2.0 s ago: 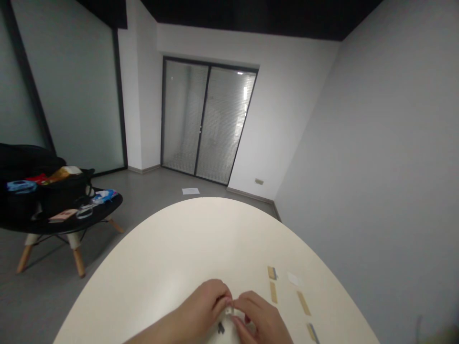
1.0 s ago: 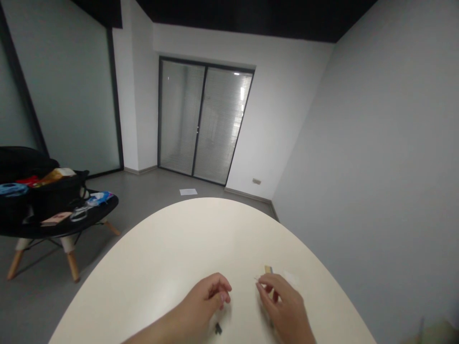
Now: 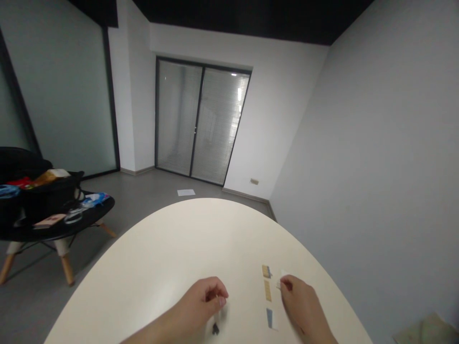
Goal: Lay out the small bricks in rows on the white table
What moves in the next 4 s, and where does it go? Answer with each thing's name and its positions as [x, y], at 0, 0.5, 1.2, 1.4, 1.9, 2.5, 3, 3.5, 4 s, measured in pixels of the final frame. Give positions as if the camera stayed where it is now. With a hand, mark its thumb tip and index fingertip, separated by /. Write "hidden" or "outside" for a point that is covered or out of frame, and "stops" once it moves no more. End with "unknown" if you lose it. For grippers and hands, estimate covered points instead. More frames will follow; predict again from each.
small dark gray angled piece: [215, 329] [215, 329] [217, 329] [219, 326] [223, 320] [229, 312] [229, 314] [235, 304] hidden
left hand: [224, 303]/[224, 302] [220, 304]/[224, 305] [209, 335]/[226, 343] [210, 331]/[223, 343] [210, 329]/[225, 341] [231, 319]/[224, 308] [227, 321]/[224, 307] [229, 320]/[226, 304] [224, 329]/[228, 324]
right hand: [286, 283]/[279, 287] [282, 286]/[276, 291] [285, 275]/[281, 268] [280, 275]/[275, 268] [270, 280]/[265, 274] [231, 319]/[230, 306] [227, 321]/[228, 313] [238, 305]/[232, 308] [282, 283]/[277, 287]

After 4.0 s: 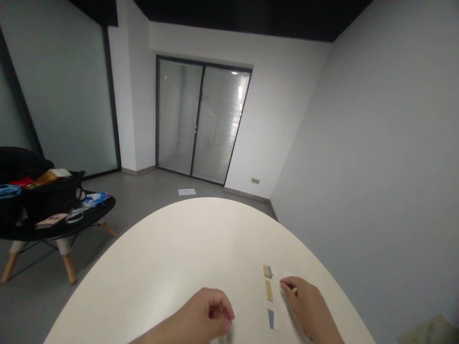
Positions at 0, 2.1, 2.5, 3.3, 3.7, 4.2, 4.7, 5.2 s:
tiny dark gray piece: hidden hidden hidden [231, 305] [234, 302] [256, 283] [286, 295] [283, 291]
left hand: [225, 330]/[230, 324] [213, 339]/[235, 329] [215, 343]/[235, 327] [234, 303]/[233, 313] [235, 308]/[248, 309] [230, 295]/[231, 286] [216, 335]/[227, 331] [214, 337]/[226, 337]

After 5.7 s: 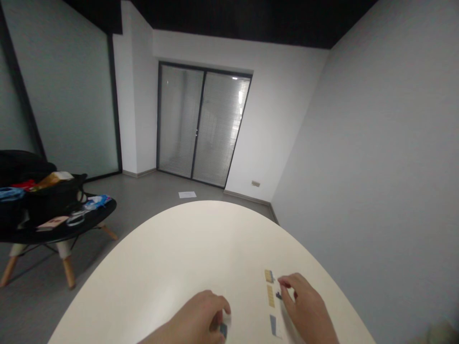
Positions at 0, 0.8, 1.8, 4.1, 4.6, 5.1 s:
dark gray square brick: [223, 330] hidden [234, 317] [278, 303] [281, 303] [282, 305]
left hand: [213, 339]/[230, 323] [231, 308]/[229, 297] [229, 319]/[230, 307] outside outside [224, 335]/[230, 316]
right hand: [282, 286]/[277, 286] [248, 307]/[236, 303] [241, 325]/[232, 318] [283, 303]/[280, 309] [283, 297]/[281, 304] [239, 324]/[232, 313]

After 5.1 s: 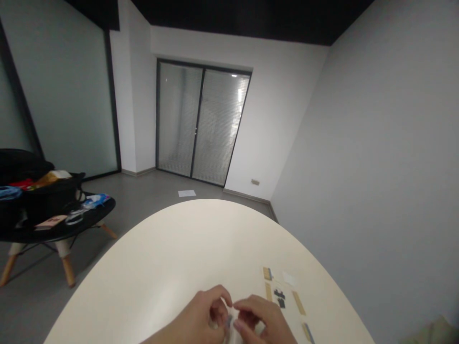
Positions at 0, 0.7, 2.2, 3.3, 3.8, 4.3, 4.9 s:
gray wedge plate: [229, 323] [229, 326] [282, 321] [286, 323] stops
small gray brick: hidden hidden hidden [234, 330] [233, 325] [250, 305] [287, 305]
left hand: [223, 332]/[228, 314] [227, 330]/[225, 308] outside [231, 334]/[235, 298] [238, 330]/[234, 297] [233, 330]/[235, 306] [230, 328]/[233, 316]
right hand: [238, 322]/[231, 311] [236, 327]/[227, 327] [291, 315]/[284, 319] [241, 336]/[232, 335] [243, 336]/[235, 335] [255, 314]/[244, 306] [292, 312]/[287, 309]

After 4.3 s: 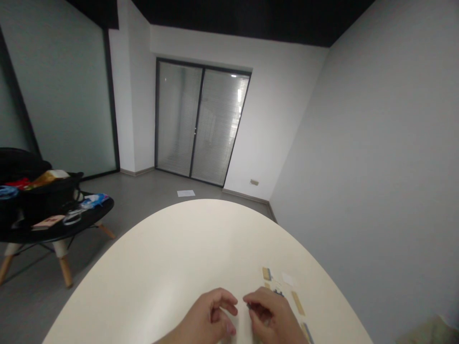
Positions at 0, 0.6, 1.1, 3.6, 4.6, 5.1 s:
gray and white wedge plate: [273, 321] [273, 321] [273, 321] [273, 321] [273, 321] [258, 302]
small gray brick: [249, 305] [286, 305] [288, 312] [284, 314] [284, 314] hidden
left hand: [232, 330]/[234, 306] [229, 328]/[232, 316] [227, 333]/[233, 324] unknown
right hand: [254, 314]/[243, 306] [291, 311]/[286, 309] [299, 313]/[291, 318] unknown

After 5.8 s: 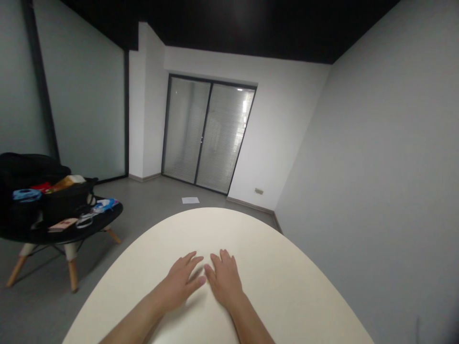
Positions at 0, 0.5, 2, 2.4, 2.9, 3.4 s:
left hand: [202, 277]/[202, 259] [193, 261]/[195, 248] [185, 294]/[189, 252] [194, 317]/[200, 256] [194, 280]/[197, 250] [196, 279]/[196, 250]
right hand: [208, 267]/[211, 256] [196, 266]/[192, 251] [200, 283]/[207, 258] [201, 262]/[200, 258] [210, 256]/[205, 249] [208, 259]/[202, 247]

